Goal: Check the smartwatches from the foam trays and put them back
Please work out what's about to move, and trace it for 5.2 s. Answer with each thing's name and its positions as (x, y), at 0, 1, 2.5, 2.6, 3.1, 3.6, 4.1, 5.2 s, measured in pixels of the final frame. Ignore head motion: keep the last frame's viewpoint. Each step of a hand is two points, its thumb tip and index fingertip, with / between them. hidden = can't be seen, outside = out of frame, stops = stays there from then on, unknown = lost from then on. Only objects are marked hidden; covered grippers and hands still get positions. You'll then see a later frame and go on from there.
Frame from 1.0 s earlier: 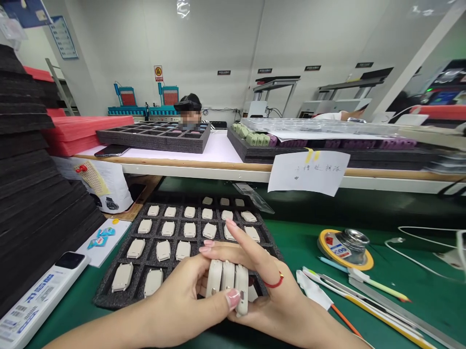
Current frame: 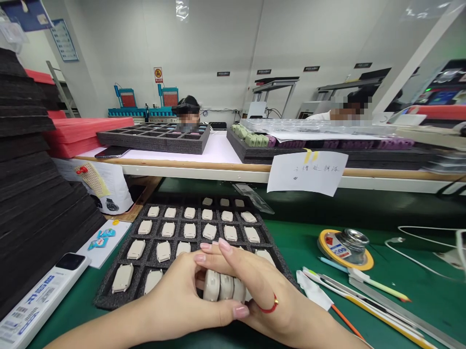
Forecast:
beige smartwatch: (239, 289) (245, 292) (237, 277) (238, 279) (247, 283) (223, 275) (222, 268) (217, 270)
beige smartwatch: (226, 287) (231, 296) (224, 281) (224, 282) (233, 287) (211, 265) (205, 276) (201, 279)
beige smartwatch: (212, 285) (217, 301) (210, 287) (210, 289) (219, 289) (201, 264) (194, 281) (193, 282)
left hand: (247, 312)/(245, 287) (236, 297)/(255, 268) (227, 286)/(240, 257) (232, 292)/(241, 259) (244, 305)/(249, 261) (232, 260)/(240, 248) (216, 246)/(229, 259) (209, 237)/(227, 265)
right hand: (221, 306)/(221, 243) (240, 279)/(210, 225) (248, 265)/(221, 228) (261, 247)/(225, 219) (212, 320)/(219, 213) (211, 287)/(207, 232) (233, 259)/(235, 266) (225, 300)/(209, 278)

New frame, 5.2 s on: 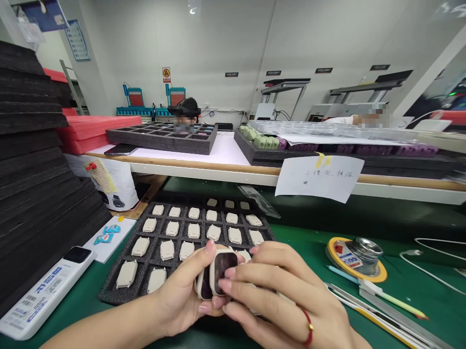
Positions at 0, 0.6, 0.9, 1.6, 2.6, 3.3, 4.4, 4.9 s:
beige smartwatch: (225, 271) (226, 273) (244, 215) hidden (194, 201) stops
beige smartwatch: (207, 279) (203, 280) (216, 274) (237, 310) (222, 271) (224, 275) (234, 257) hidden
beige smartwatch: (199, 282) (197, 283) (204, 270) (216, 297) (204, 277) (205, 282) (197, 240) (221, 260)
left hand: (216, 238)/(234, 267) (222, 241)/(234, 258) (231, 254)/(226, 259) (244, 276)/(258, 305) (211, 231)/(239, 262) (213, 235)/(240, 268) (213, 224)/(210, 226) (215, 229)/(236, 256)
right hand: (232, 303)/(217, 279) (223, 299)/(224, 246) (235, 225)/(236, 202) (185, 199)/(186, 195) (275, 234)/(277, 246) (243, 311)/(221, 300) (236, 267)/(232, 252) (232, 277)/(236, 259)

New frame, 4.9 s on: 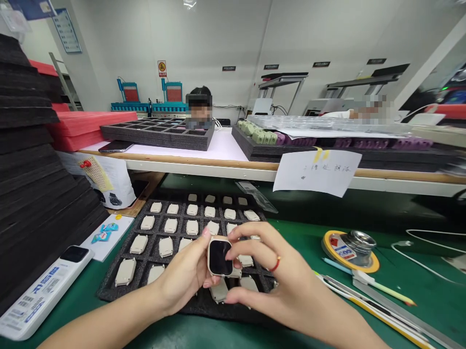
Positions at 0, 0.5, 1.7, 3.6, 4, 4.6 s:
beige smartwatch: (220, 257) (228, 269) (229, 270) hidden (159, 196) (159, 196)
left hand: (214, 226)/(235, 252) (222, 234)/(247, 256) (218, 234)/(228, 256) unknown
right hand: (231, 273)/(235, 255) (260, 243)/(264, 252) (220, 295)/(221, 246) (155, 201)/(156, 195) (158, 218)/(160, 205) (266, 271)/(259, 242)

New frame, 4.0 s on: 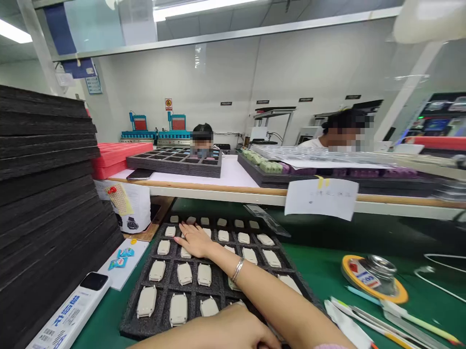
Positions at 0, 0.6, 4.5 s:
printed paper record sheet: (326, 164) (326, 164) (370, 153)
right hand: (176, 241)/(176, 228) (294, 301)/(282, 269) (334, 158)/(333, 158)

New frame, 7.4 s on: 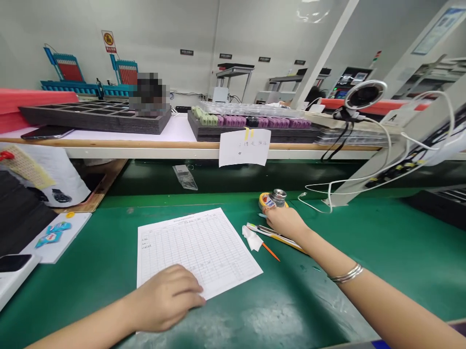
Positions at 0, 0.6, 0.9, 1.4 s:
pastel blue and green pen: hidden (219, 220) (220, 227) (226, 230)
left hand: (191, 300)/(210, 302) (199, 319)/(207, 321) (200, 315)/(207, 314) (198, 311)/(209, 312)
right hand: (262, 217)/(264, 213) (231, 213)/(229, 211) (230, 234)/(224, 228) (228, 234)/(220, 210)

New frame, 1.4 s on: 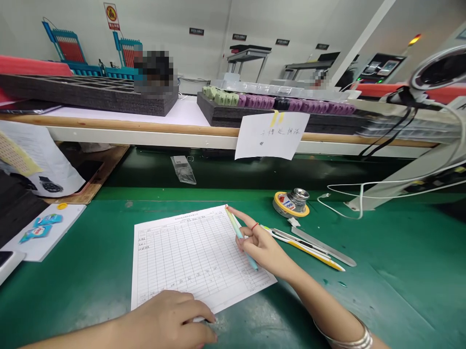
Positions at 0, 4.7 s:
printed paper record sheet: (195, 262) (284, 63)
pastel blue and green pen: (241, 238) (297, 224)
left hand: (203, 336)/(216, 337) (168, 243)/(169, 249)
right hand: (239, 240)/(231, 210) (329, 86)/(336, 66)

